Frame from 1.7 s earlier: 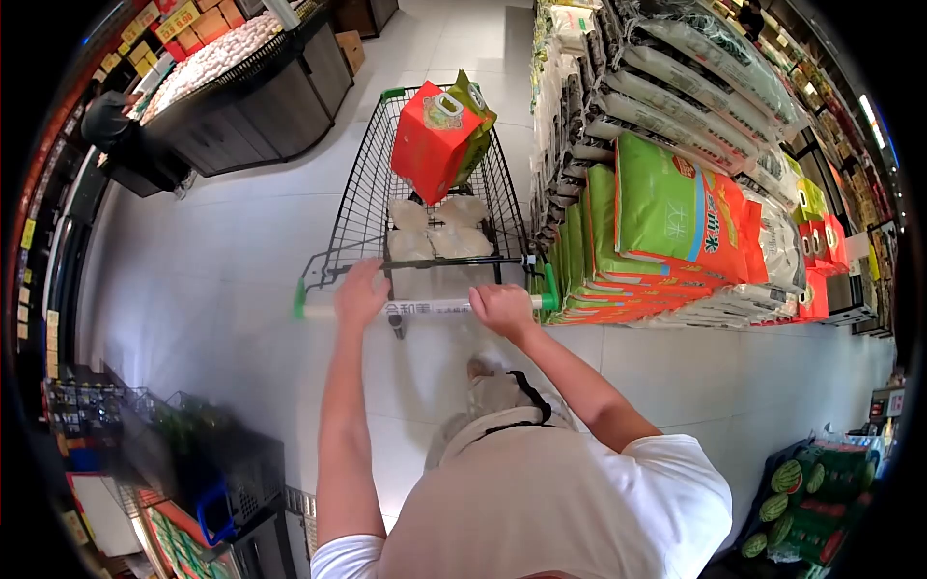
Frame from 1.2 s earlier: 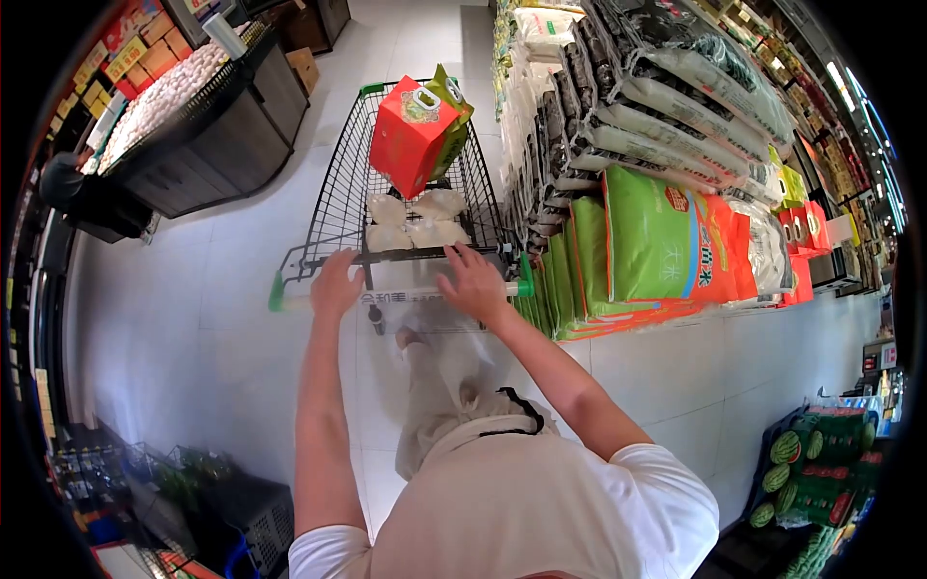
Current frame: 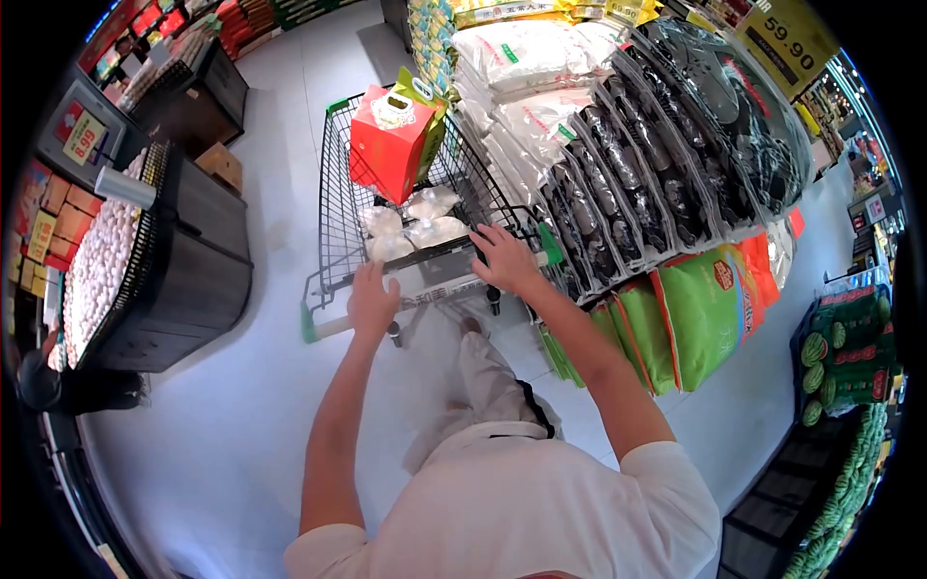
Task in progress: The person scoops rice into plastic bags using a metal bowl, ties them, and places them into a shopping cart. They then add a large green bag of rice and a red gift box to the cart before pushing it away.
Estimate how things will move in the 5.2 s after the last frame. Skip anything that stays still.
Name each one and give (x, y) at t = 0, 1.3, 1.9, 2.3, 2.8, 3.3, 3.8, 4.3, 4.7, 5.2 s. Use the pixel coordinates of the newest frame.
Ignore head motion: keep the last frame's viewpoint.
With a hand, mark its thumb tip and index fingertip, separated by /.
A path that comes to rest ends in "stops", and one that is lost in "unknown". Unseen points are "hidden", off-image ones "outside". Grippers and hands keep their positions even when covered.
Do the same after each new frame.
wire shopping cart: (408, 213) (351, 86) (333, 68) (332, 65) (331, 64) (331, 63) (331, 62) (330, 63) (331, 61) (331, 55)
left hand: (392, 282)/(379, 263) (322, 137)/(317, 129) (308, 114)/(303, 106) (307, 106)/(303, 101) (306, 105)/(302, 99) (305, 104)/(302, 98) (306, 103)/(302, 98) (305, 104)/(302, 99) (306, 102)/(303, 97) (305, 93)/(303, 89)
right hand: (475, 264)/(475, 235) (383, 118)/(389, 104) (362, 93)/(368, 82) (358, 87)/(366, 76) (358, 87)/(365, 76) (357, 86)/(364, 76) (357, 85)/(364, 77) (357, 86)/(365, 78) (357, 84)/(365, 78) (356, 77)/(365, 75)

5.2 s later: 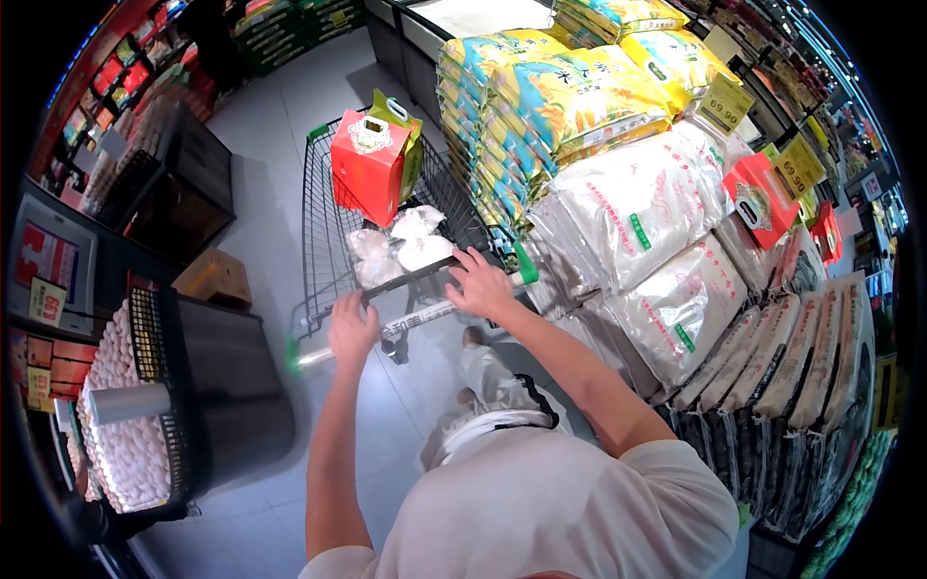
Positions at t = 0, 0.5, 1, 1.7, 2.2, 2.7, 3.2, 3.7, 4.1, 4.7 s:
wire shopping cart: (392, 233) (382, 194) (373, 148) (363, 120) (350, 95) (338, 82) (340, 70) (354, 53) (359, 43) (358, 34)
left hand: (370, 309)/(359, 292) (357, 263)/(347, 249) (340, 206)/(333, 195) (328, 167)/(323, 159) (315, 142)/(312, 135) (308, 125)/(305, 119) (312, 105)/(310, 99) (320, 89)/(317, 85) (325, 72)/(324, 69) (325, 61)/(323, 58)
right hand: (450, 288)/(457, 274) (432, 242)/(443, 234) (407, 185)/(420, 183) (389, 147)/(401, 148) (369, 122)/(383, 124) (358, 105)/(370, 107) (360, 88)/(371, 90) (365, 69)/(375, 72) (367, 57)/(378, 60) (364, 46)/(374, 50)

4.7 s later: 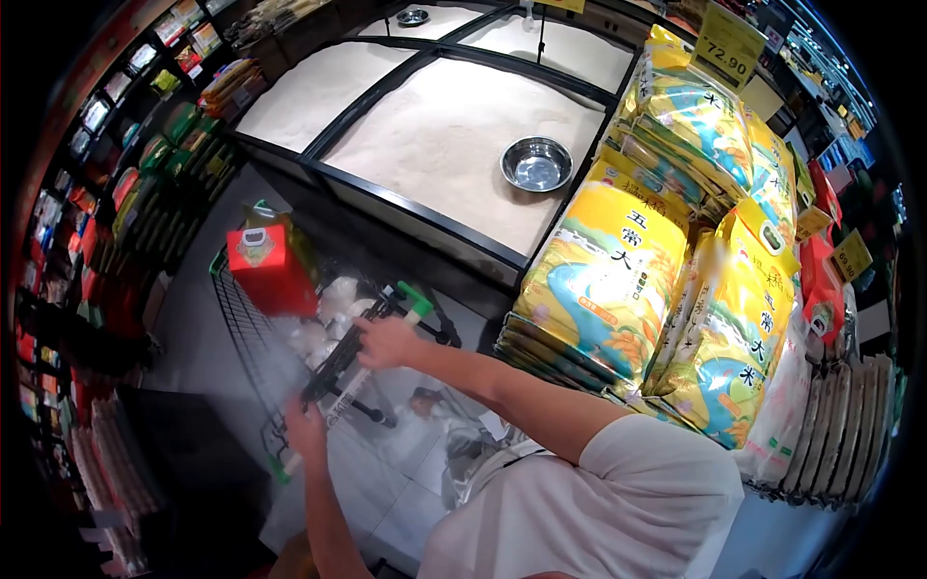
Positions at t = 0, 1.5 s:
wire shopping cart: (319, 318) (220, 243)
left hand: (309, 403)/(296, 392) (214, 299)/(211, 294)
right hand: (362, 357)/(377, 346) (250, 261)/(264, 255)

